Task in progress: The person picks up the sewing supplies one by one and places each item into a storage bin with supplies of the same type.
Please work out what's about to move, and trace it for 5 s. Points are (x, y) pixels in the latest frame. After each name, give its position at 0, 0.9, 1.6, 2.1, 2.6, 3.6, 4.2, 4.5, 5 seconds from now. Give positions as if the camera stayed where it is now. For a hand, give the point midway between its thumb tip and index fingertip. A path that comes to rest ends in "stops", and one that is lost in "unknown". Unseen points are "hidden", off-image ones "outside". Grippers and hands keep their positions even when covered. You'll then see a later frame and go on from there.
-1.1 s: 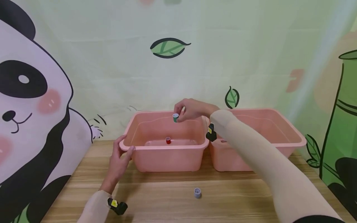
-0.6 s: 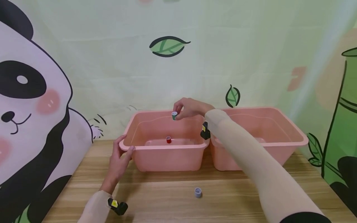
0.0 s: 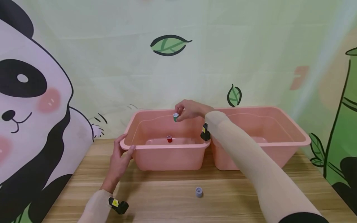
green thread spool: (176, 117) (183, 141) stops
right hand: (174, 119) (172, 116) (170, 116) (172, 116) (175, 121) (179, 137) (181, 146) (183, 155) (188, 166)

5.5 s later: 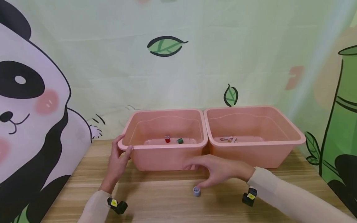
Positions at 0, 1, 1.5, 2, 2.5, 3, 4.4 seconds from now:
right hand: (186, 172) (188, 182) (192, 187) (193, 187) (193, 188) (193, 187) (190, 185)

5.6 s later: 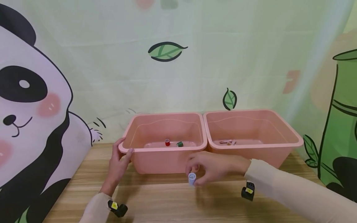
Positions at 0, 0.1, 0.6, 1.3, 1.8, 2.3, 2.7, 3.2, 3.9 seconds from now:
light blue thread spool: (192, 178) (191, 177) (191, 170) (188, 162) (184, 154) (182, 142) (181, 134) (180, 126) (179, 120)
right hand: (188, 176) (187, 174) (187, 169) (184, 161) (181, 153) (179, 143) (178, 135) (177, 128) (176, 122)

